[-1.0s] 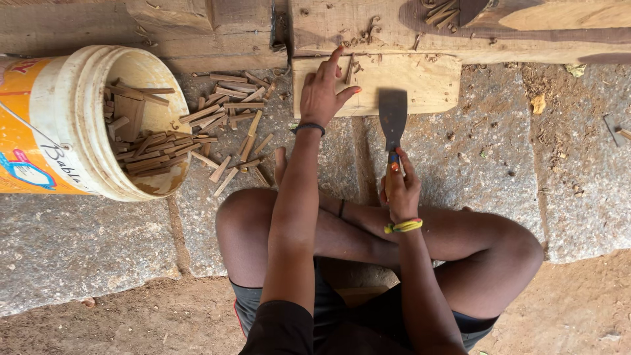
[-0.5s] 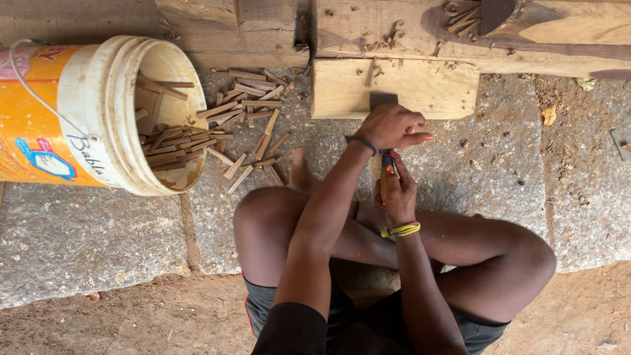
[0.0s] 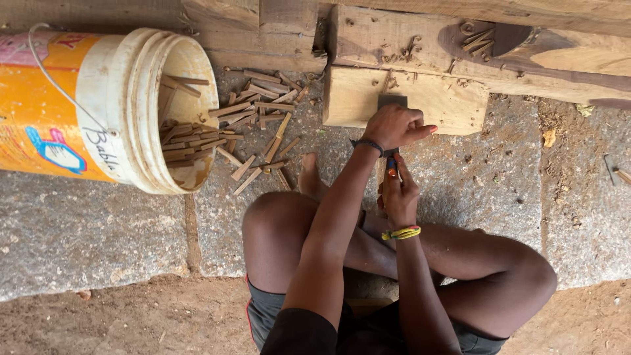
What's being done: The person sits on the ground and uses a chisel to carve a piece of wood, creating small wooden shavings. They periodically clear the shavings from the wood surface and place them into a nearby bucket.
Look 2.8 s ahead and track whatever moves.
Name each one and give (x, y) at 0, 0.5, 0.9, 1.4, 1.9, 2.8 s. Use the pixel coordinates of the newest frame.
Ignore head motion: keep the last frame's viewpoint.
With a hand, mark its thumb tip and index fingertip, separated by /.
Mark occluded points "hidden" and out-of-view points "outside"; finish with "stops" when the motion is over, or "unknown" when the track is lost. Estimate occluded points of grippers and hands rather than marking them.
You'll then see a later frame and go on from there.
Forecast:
wide-bladed chisel with wooden handle: (391, 158) (388, 147) (388, 138) (388, 135) (442, 137) (440, 148)
small wooden peg: (387, 82) (387, 82) (387, 82) (391, 88) (394, 95) (349, 85)
left hand: (434, 132)/(416, 132) (435, 123)/(413, 124) (434, 115)/(412, 117) (435, 115)/(407, 118) (411, 103)/(394, 80) (343, 96)/(335, 95)
right hand: (393, 174)/(396, 155) (388, 164)/(392, 147) (389, 155)/(391, 141) (386, 150)/(387, 134) (442, 167)/(441, 148) (432, 180)/(436, 164)

